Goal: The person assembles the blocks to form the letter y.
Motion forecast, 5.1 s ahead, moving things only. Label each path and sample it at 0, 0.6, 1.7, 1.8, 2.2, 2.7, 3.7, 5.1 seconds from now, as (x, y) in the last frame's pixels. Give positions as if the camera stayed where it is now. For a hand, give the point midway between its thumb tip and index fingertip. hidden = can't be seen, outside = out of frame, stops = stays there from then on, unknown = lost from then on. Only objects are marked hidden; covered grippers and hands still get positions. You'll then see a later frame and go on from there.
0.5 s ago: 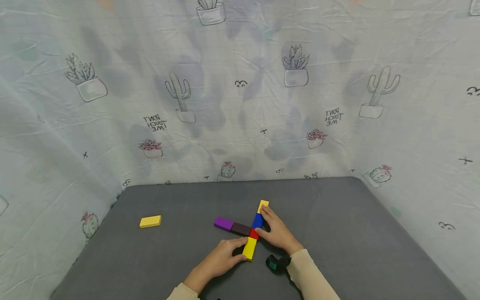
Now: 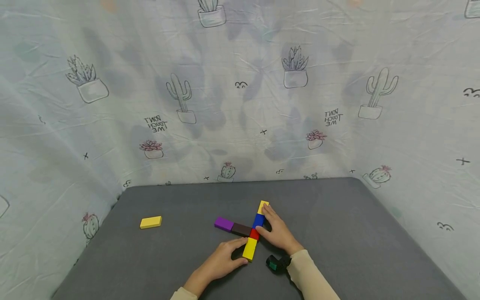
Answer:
pale yellow rectangular block: (151, 222) (151, 222) (151, 222) (151, 222) (151, 222) (151, 222) (152, 222) (165, 220)
left hand: (247, 252) (240, 248) (163, 225) (154, 226) (129, 232) (138, 228) (145, 225) (158, 223)
right hand: (257, 219) (252, 232) unknown

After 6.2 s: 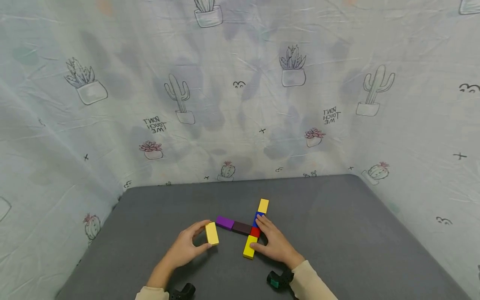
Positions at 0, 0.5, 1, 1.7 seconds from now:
pale yellow rectangular block: (212, 233) (236, 261) (239, 267) (245, 268)
left hand: (209, 234) (235, 259) (238, 266) (242, 269)

